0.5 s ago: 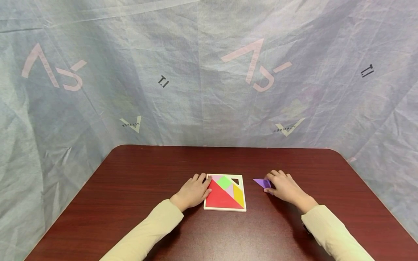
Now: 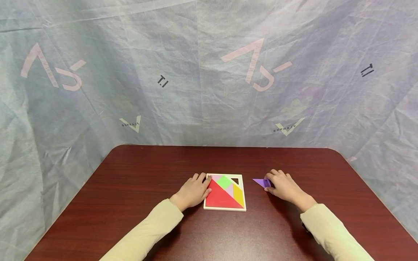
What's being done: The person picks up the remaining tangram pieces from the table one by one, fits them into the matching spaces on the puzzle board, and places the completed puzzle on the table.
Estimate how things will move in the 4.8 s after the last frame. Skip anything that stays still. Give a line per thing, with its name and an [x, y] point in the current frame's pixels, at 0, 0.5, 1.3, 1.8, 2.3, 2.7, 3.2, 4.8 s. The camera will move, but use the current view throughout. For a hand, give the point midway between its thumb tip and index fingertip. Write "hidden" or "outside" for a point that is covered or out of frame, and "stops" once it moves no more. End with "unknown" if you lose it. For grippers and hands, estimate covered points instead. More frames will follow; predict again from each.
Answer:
purple triangular tangram piece: [264, 183] [264, 184] [264, 182] [264, 183] [264, 182] [264, 183] [264, 182] [249, 176]
right hand: [266, 185] [267, 186] [266, 183] [267, 186] [268, 185] [267, 187] [271, 183] [256, 178]

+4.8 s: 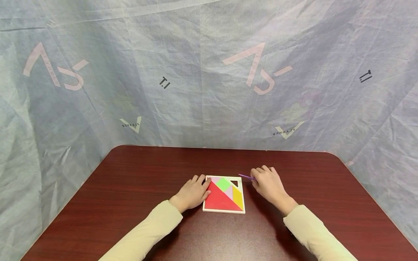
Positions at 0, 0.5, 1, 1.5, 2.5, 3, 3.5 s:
purple triangular tangram piece: [248, 178] [241, 176] [236, 177] [233, 178] [231, 178] [231, 180] hidden
right hand: [256, 180] [248, 179] [243, 179] [242, 179] [238, 180] [236, 181] unknown

